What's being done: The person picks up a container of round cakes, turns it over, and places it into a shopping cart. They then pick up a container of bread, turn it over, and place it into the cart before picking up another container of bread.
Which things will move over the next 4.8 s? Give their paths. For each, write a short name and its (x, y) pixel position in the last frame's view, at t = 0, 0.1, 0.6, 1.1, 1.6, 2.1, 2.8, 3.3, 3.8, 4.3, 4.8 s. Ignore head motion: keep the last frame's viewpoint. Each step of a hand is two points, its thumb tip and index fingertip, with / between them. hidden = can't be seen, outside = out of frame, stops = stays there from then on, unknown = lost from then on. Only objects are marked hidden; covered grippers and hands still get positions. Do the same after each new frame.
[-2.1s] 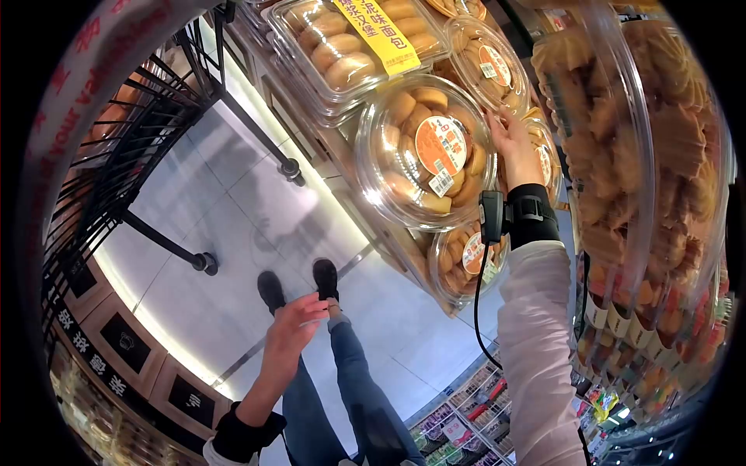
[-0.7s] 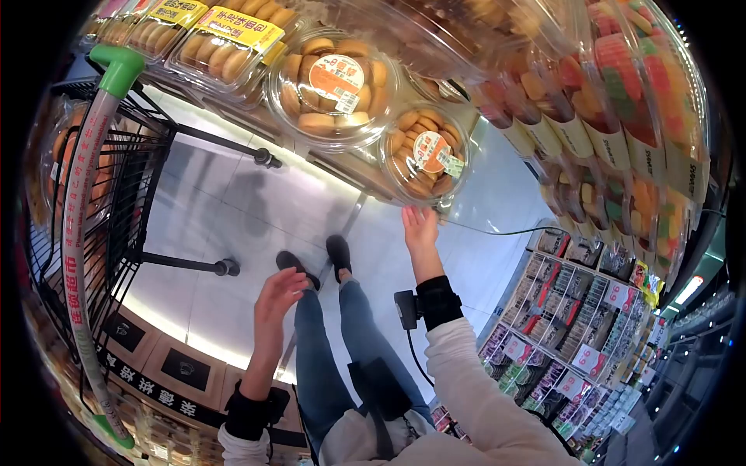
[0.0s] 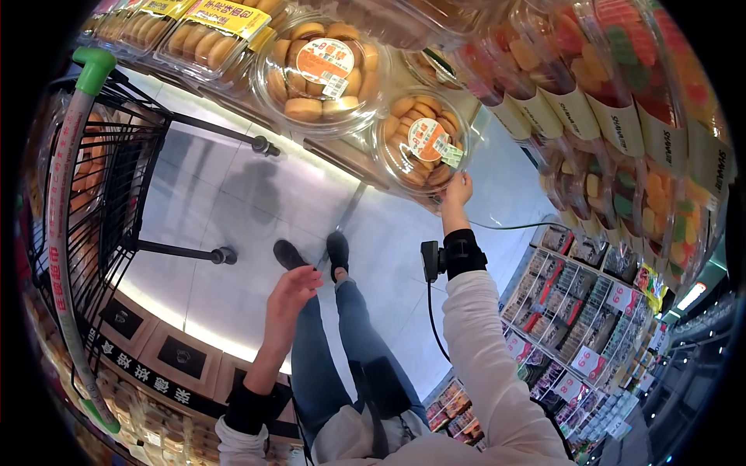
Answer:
round clear cake container with green sticker: (422, 141) (421, 141) (411, 163) (421, 144) (421, 140) (421, 141) (419, 138) (422, 138) (420, 136) (460, 224) (460, 224)
left hand: (307, 289)/(311, 268) (307, 289)/(311, 269) (309, 286)/(312, 265) (301, 281)/(306, 261) (305, 278)/(310, 258) (303, 262)/(307, 245) (288, 121)/(284, 123) (280, 166)/(278, 161) (289, 241)/(284, 230) (299, 370)/(280, 346) unknown
right hand: (455, 173)/(460, 172) (453, 173)/(460, 173) (416, 211)/(414, 211) (394, 180)/(391, 175) (397, 177)/(390, 171) (402, 182)/(394, 176) (408, 182)/(399, 178) (408, 172)/(431, 154) (411, 158)/(433, 145) (361, 299)/(346, 270) (220, 442)/(182, 426)

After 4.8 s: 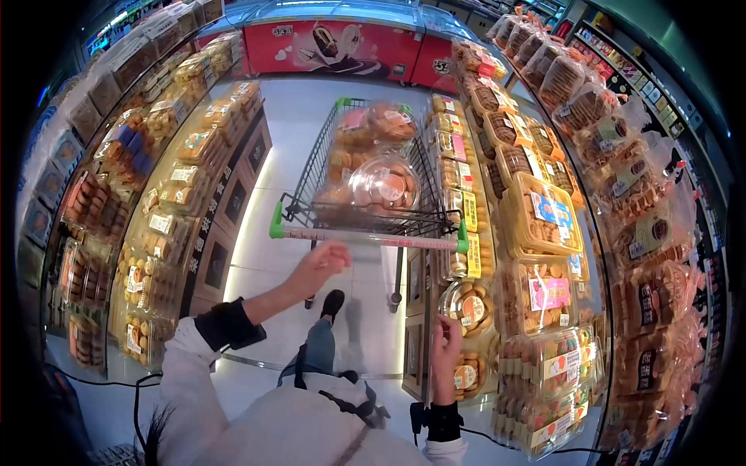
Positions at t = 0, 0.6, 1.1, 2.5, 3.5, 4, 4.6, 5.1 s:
round clear cake container with orange label: (392, 122) (392, 122) (391, 120) (424, 295) (400, 286) (392, 267) (383, 266) (383, 272)
left hand: (341, 261)/(348, 248) (373, 121)/(368, 125) (382, 124)/(379, 131) (353, 288)/(367, 274) (330, 244)/(354, 237) (321, 222)/(350, 218) stops
right hand: (439, 327)/(440, 318) (445, 198)/(442, 194) (439, 195)/(437, 191) (478, 346)/(483, 322) (434, 364)/(461, 332) (412, 350)/(451, 323) (399, 348)/(444, 325) (397, 356)/(439, 332)

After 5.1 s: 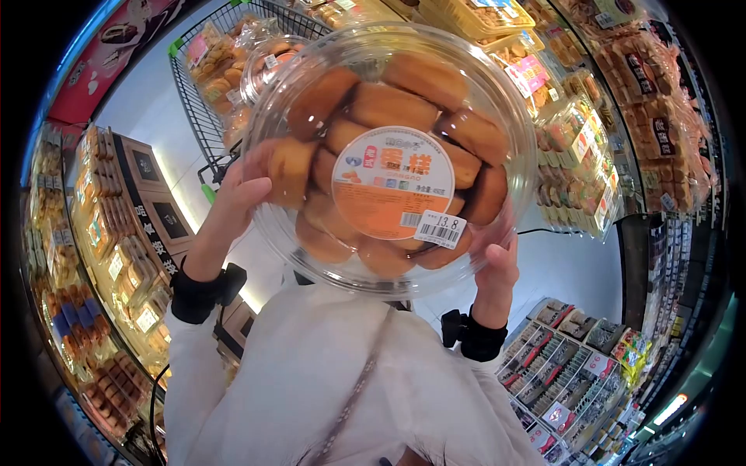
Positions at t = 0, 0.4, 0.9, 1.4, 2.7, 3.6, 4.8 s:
round clear cake container with orange label: (389, 161) (396, 184) (409, 194) (416, 195) (391, 172) (428, 150) (464, 196)
left hand: (267, 180)/(295, 140) (273, 188)/(299, 146) (284, 195)/(299, 146) (296, 198)/(316, 158) (283, 191)/(304, 147) (296, 187)/(307, 148) (441, 217)/(433, 204)
right hand: (491, 247)/(490, 180) (492, 255)/(493, 189) (491, 257)/(498, 193) (514, 228)/(519, 186) (407, 228)/(424, 179) (493, 220)/(497, 193) (469, 239)/(470, 233)

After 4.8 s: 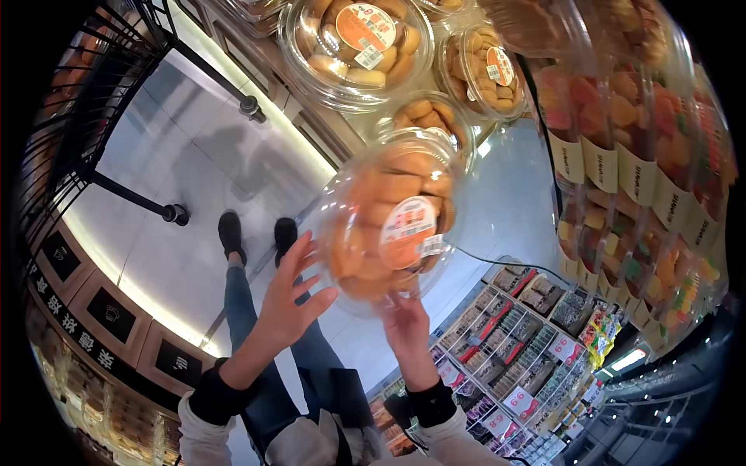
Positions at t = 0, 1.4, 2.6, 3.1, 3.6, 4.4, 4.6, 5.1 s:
round clear cake container with orange label: (390, 224) (436, 144) (428, 109) stops
round clear cake container with orange label: (357, 40) (357, 40) (348, 30) (341, 77) (302, 203) (312, 217) (360, 193) (473, 149)
left hand: (329, 289)/(314, 243) (305, 256)/(310, 237) (253, 233)/(261, 222) (248, 207)/(252, 185) (222, 256)/(225, 218) (230, 277)/(233, 234) (246, 258)/(250, 223) (257, 268)/(255, 236)
right hand: (402, 299)/(408, 269) (449, 207)/(448, 199) (379, 84)/(377, 85) (375, 171)/(379, 165) (357, 293)/(360, 292) (364, 299)/(367, 294) (402, 276)/(406, 275) (475, 216)/(473, 203)

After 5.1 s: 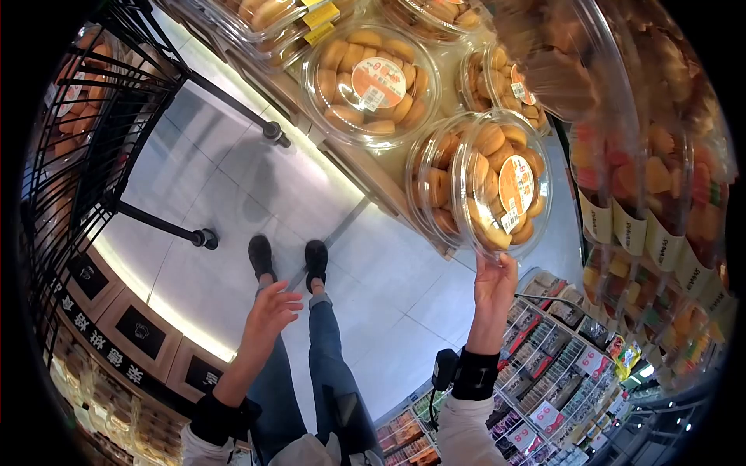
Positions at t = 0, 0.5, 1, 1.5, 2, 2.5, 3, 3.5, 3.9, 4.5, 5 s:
left hand: (290, 315)/(287, 282) (304, 257)/(299, 235) (329, 119)/(304, 107) (320, 113)/(300, 98) (323, 115)/(302, 100) (313, 130)/(288, 118) (238, 400)/(215, 371) unknown
right hand: (503, 254)/(501, 238) (501, 248)/(489, 240) (429, 311)/(420, 305) (430, 253)/(416, 243) (431, 221)/(427, 211) (428, 228)/(418, 222) (404, 344)/(393, 339) outside unknown

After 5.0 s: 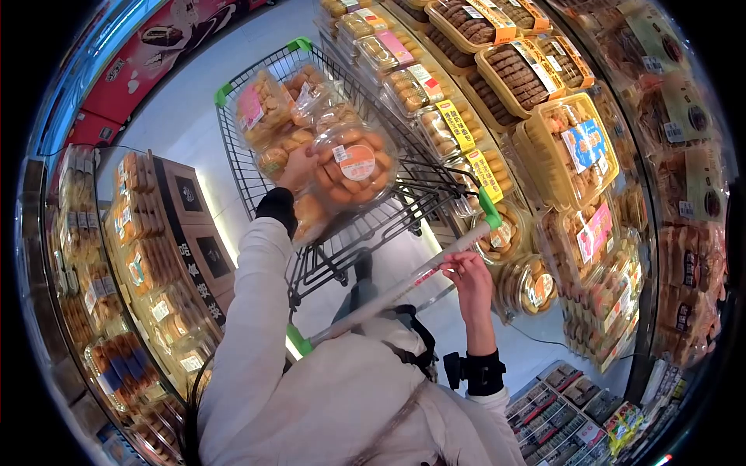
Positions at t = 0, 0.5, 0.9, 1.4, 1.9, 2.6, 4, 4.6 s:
round clear cake container with orange label: (353, 164) (341, 159) (384, 192) (509, 308) (517, 353) (493, 313) (541, 289) (557, 319)
left hand: (317, 156)/(315, 151) (301, 150)/(297, 146) (288, 193)/(283, 181) (430, 312)/(420, 294) (486, 360)/(482, 326) (475, 332)/(464, 307) (531, 301)/(527, 281) (490, 330)/(490, 313)
right hand: (468, 261)/(458, 258) (471, 262)/(461, 256) (474, 261)/(470, 236) (559, 355)/(560, 299) (549, 355)/(537, 329) (507, 344)/(508, 329) (542, 327)/(537, 322) (537, 318)/(530, 313)

